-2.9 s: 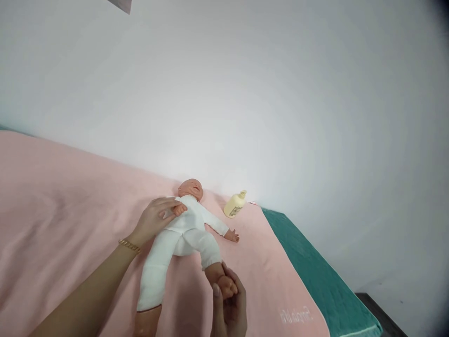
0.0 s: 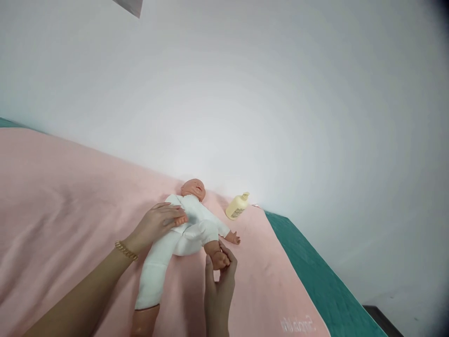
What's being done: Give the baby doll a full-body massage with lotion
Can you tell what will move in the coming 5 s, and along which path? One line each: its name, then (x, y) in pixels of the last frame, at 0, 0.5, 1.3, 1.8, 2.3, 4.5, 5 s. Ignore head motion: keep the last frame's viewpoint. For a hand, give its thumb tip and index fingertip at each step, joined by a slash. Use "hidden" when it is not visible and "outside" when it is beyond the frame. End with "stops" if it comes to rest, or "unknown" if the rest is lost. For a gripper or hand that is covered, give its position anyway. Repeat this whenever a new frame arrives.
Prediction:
left hand: (181, 219)/(184, 216) (180, 220)/(185, 218) (135, 201)/(128, 199) unknown
right hand: (209, 258)/(220, 246) (208, 252)/(218, 242) (188, 324)/(198, 309) unknown

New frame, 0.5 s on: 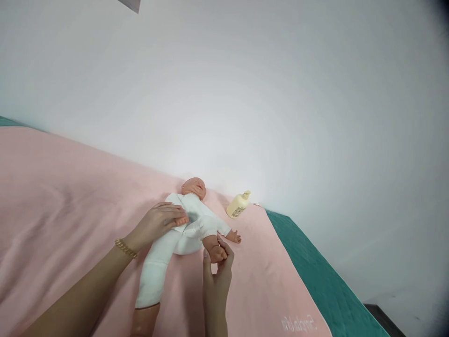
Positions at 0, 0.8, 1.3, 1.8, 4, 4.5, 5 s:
left hand: (181, 218)/(185, 217) (135, 200)/(128, 197) unknown
right hand: (209, 251)/(219, 240) (189, 321)/(199, 307) unknown

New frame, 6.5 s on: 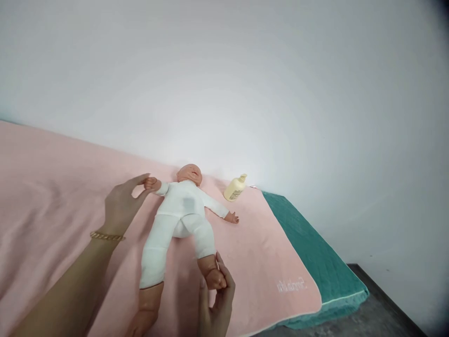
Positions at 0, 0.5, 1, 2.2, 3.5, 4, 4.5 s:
left hand: (150, 186)/(147, 177) (125, 202)/(117, 200) (128, 195)/(117, 195) (176, 207)/(184, 205) (120, 203)/(115, 202) (124, 189)/(124, 183) (167, 198)/(166, 191)
right hand: (206, 282)/(219, 265) (187, 302)/(201, 281) (187, 301)/(202, 279) (197, 232)/(207, 218) (193, 301)/(201, 287) unknown

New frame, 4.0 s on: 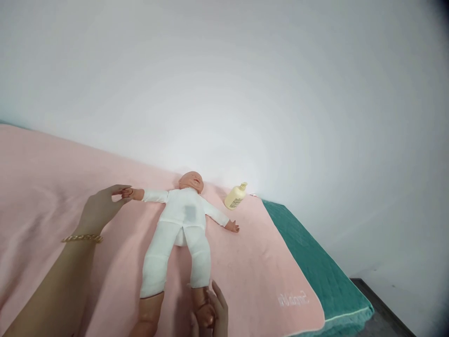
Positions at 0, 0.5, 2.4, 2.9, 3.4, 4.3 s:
left hand: (128, 195)/(128, 189) (170, 205)/(169, 198) unknown

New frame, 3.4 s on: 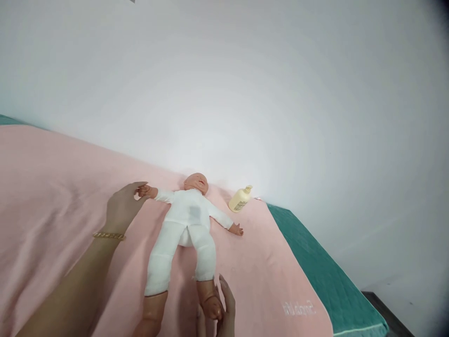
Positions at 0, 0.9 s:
left hand: (148, 192)/(146, 185) (183, 213)/(188, 211)
right hand: (205, 304)/(222, 283) (203, 249)/(213, 233)

